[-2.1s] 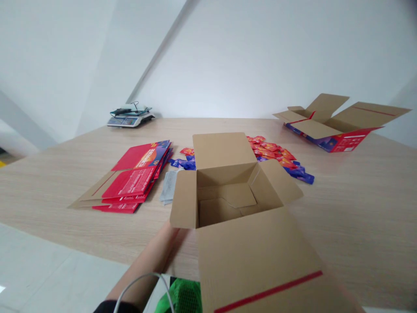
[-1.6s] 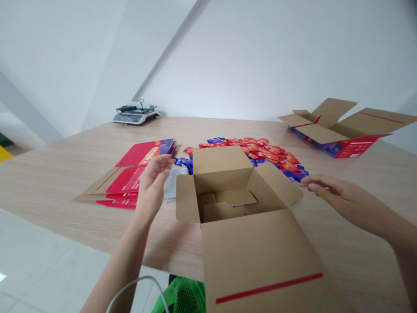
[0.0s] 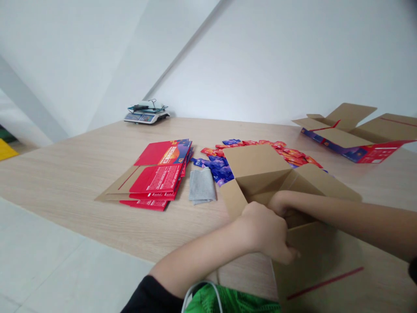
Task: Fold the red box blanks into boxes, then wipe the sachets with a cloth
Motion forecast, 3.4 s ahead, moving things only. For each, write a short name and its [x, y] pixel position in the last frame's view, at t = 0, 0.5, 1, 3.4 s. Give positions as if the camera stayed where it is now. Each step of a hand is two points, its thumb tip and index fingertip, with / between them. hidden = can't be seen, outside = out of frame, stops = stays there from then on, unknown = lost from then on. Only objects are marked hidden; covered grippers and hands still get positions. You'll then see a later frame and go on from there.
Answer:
red cardboard box: [280, 209] [285, 208] [284, 208] [289, 230]
left hand: [302, 262]/[272, 244] [302, 260]/[270, 241] [294, 254]/[270, 240] [277, 230]/[277, 224]

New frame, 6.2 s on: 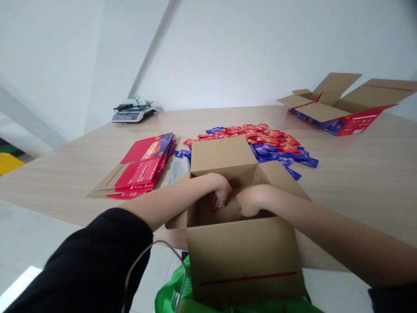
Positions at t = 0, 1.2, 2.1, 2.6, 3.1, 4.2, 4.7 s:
red cardboard box: [231, 207] outside hidden hidden hidden [375, 134] [375, 134]
red cardboard box: [140, 163] [140, 163] [140, 163] [147, 172] [163, 168] [244, 176] [242, 178]
left hand: [231, 209]/[230, 208] [231, 177]/[229, 187] [156, 168]/[145, 164] [149, 196]/[143, 179] [139, 194]/[152, 176] [183, 164]/[194, 163] [169, 167]/[178, 158]
right hand: [237, 218]/[239, 216] [408, 147]/[413, 153] unknown

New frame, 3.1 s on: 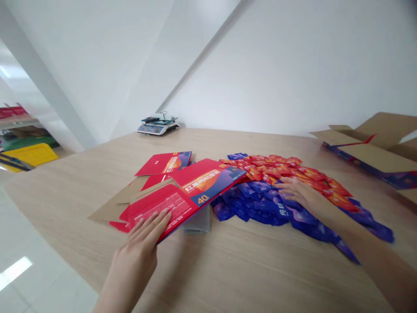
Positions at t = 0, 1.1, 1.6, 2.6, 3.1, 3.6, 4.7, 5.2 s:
red cardboard box: [179, 196] [274, 226] [276, 233] [273, 231] [273, 244] [275, 246] [277, 259] [282, 267]
left hand: [150, 239]/[170, 215] [212, 211]/[223, 206] [194, 215]/[205, 198] [220, 246]/[215, 222] [214, 239]/[197, 204] [216, 248]/[206, 211] [211, 246]/[212, 229] [184, 240]/[198, 220]

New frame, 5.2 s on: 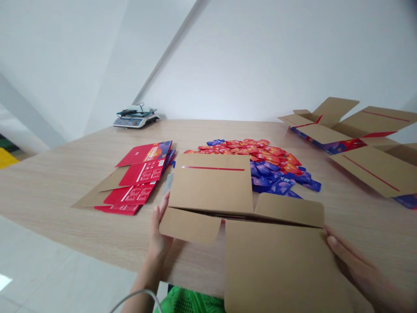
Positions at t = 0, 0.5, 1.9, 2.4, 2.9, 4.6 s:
red cardboard box: [240, 217] [241, 222] hidden hidden [239, 229] hidden
left hand: [157, 204]/[171, 191] [163, 192]/[178, 205] unknown
right hand: [327, 235]/[315, 223] [305, 213]/[295, 211] unknown

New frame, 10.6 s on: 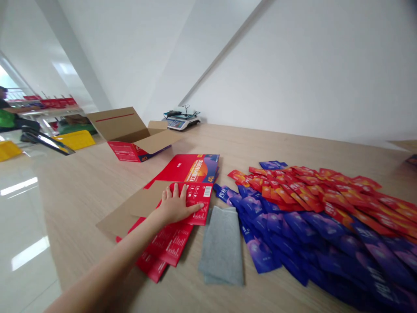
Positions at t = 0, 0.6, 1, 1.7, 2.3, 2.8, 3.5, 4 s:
red cardboard box: [176, 186] [175, 188] outside outside outside outside outside hidden
left hand: [203, 204]/[186, 186] [195, 210]/[201, 194] outside outside [248, 266]/[252, 235] outside/[300, 285] unknown

